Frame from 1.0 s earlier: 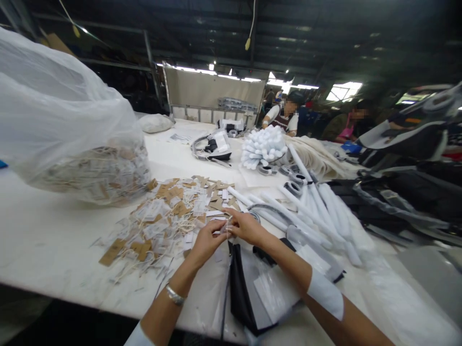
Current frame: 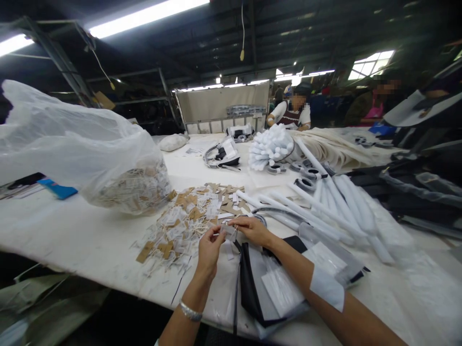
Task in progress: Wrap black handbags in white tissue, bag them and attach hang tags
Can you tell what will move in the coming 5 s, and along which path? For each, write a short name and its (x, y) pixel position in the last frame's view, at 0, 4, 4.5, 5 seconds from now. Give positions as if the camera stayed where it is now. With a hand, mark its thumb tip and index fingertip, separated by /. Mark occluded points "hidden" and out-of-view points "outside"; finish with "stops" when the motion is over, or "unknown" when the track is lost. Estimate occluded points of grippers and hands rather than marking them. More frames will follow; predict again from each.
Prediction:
black handbag wrapped with tissue and foam: (292, 279) (219, 158) stops
black handbag with gold clasp: hidden outside (432, 216) (318, 284)
right hand: (234, 226)/(227, 225) outside unknown

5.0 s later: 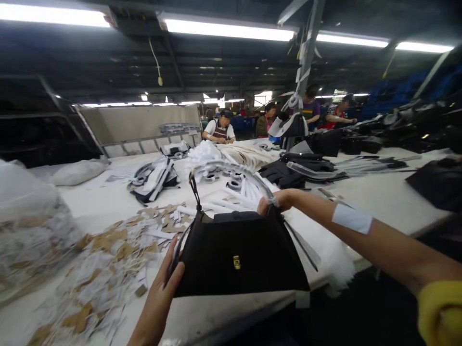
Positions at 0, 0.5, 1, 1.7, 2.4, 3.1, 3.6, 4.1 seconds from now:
black handbag with gold clasp: (240, 254) (213, 252) (217, 251) (221, 260) (219, 262) (222, 261) (225, 260) (224, 266)
left hand: (182, 260)/(175, 239) (202, 287)/(200, 249) (201, 274)/(221, 262) (223, 305)/(232, 272) (227, 302)/(230, 273) unknown

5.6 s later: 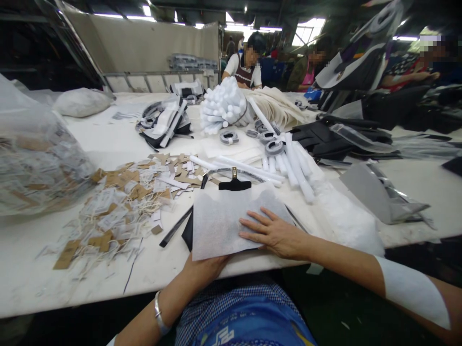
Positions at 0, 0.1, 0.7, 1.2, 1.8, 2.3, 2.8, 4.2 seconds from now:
black handbag with gold clasp: (235, 219) (234, 219) (238, 218) (238, 217) (238, 219) (238, 219) (239, 219) (237, 207)
white tissue sheet: (231, 221) (231, 221) (238, 216) (238, 214) (238, 215) (238, 216) (240, 218) (237, 210)
left hand: (224, 252)/(241, 239) (215, 261)/(236, 248) (240, 238)/(242, 214) (240, 240)/(240, 220) (240, 242)/(239, 224) (241, 241)/(240, 227) (238, 244)/(238, 222) (225, 200)/(225, 197)
right hand: (259, 247)/(240, 235) (259, 248)/(240, 236) (259, 248)/(241, 233) (252, 240)/(238, 220) (254, 241)/(240, 228) (252, 240)/(240, 223) (256, 245)/(241, 221) (250, 200)/(245, 196)

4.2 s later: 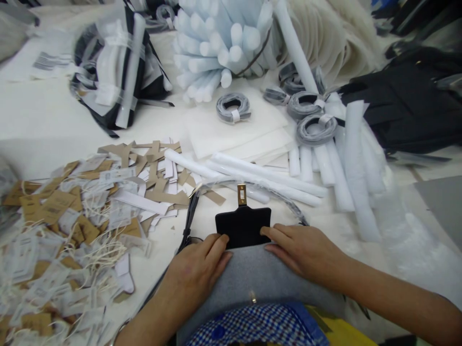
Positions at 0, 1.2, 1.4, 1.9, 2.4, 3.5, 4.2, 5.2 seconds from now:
black handbag with gold clasp: (249, 269) (253, 293) (255, 320) (255, 315) (252, 308) (250, 316) (250, 304) (249, 289)
white tissue sheet: (249, 279) (265, 304) (265, 314) (256, 330) (254, 323) (252, 326) (249, 310) (253, 288)
white foam tube: (359, 173) (359, 173) (359, 173) (359, 173) (359, 173) (359, 173) (359, 173) (364, 181)
left hand: (227, 256)/(228, 241) (255, 337)/(261, 289) (254, 336)/(260, 291) (247, 345)/(242, 308) outside outside/(269, 341) unknown
right hand: (270, 248)/(261, 234) (244, 206)/(240, 197) (259, 285)/(249, 276) (276, 326)/(254, 313) (266, 315)/(248, 299) (264, 332)/(245, 296) (264, 333)/(247, 285) (353, 207)/(368, 189)

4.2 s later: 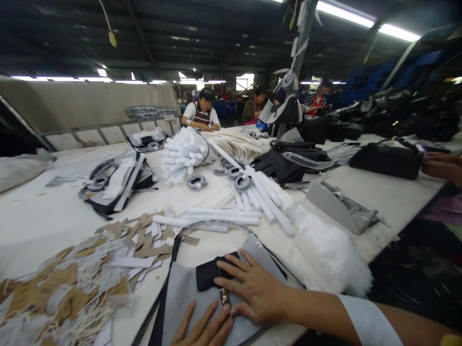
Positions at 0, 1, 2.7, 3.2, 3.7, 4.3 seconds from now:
white tissue sheet: (220, 298) (225, 290) hidden hidden hidden (210, 293)
flat white foam pad: hidden hidden hidden hidden (216, 169) (210, 305)
white foam tube: (273, 204) (272, 202) hidden hidden (263, 238) (263, 238)
right hand: (233, 312)/(216, 279) (274, 216)/(275, 204) (210, 164)/(212, 161) unknown

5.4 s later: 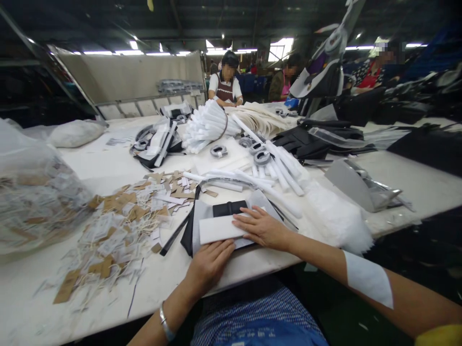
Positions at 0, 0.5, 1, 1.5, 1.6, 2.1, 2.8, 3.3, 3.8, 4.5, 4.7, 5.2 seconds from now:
white tissue sheet: (231, 223) (232, 222) (235, 221) (236, 218) (236, 219) (232, 220) (234, 224) (231, 225) (226, 224) (223, 215) stops
flat white foam pad: (224, 228) (226, 227) (236, 222) (241, 219) (239, 221) (234, 223) (236, 222) (232, 224) (227, 224) (224, 217) stops
white foam tube: (276, 197) (276, 197) (268, 176) (251, 245) (250, 243) (250, 239) (260, 236) (264, 239) (260, 232) (252, 221) (252, 220) (251, 217)
left hand: (225, 256)/(236, 246) (235, 244)/(244, 227) (231, 242)/(243, 227) (235, 239)/(243, 221) (238, 246)/(244, 222) (230, 240)/(244, 226) (245, 239)/(255, 223) (240, 239)/(252, 225) (233, 238)/(244, 221) (226, 231)/(236, 211) stops
right hand: (245, 236)/(233, 222) (252, 222)/(244, 219) (285, 192)/(281, 186) (272, 247)/(261, 243) (265, 241)/(254, 238) (268, 234)/(257, 222) (294, 241)/(289, 231) (284, 240)/(276, 231) (275, 227)/(270, 221) (289, 248)/(286, 234) (273, 245)/(276, 222) (252, 235)/(249, 221)

